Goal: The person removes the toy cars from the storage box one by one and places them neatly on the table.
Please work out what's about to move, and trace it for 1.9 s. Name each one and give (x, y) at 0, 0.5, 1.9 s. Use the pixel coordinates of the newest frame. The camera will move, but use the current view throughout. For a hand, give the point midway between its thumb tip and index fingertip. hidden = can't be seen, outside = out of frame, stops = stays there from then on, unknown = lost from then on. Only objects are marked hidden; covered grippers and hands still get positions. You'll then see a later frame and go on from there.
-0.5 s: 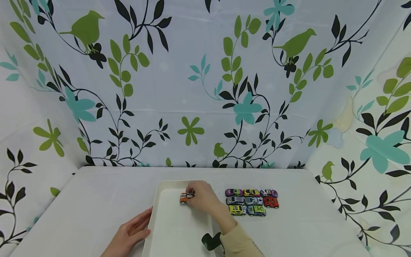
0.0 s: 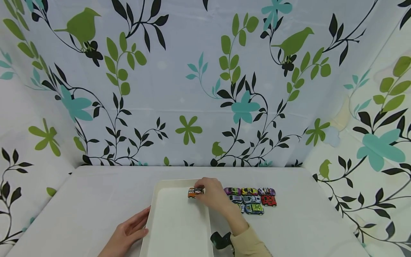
orange and black toy car: (196, 192) (203, 193) (251, 202)
right hand: (192, 192) (199, 193) (244, 200)

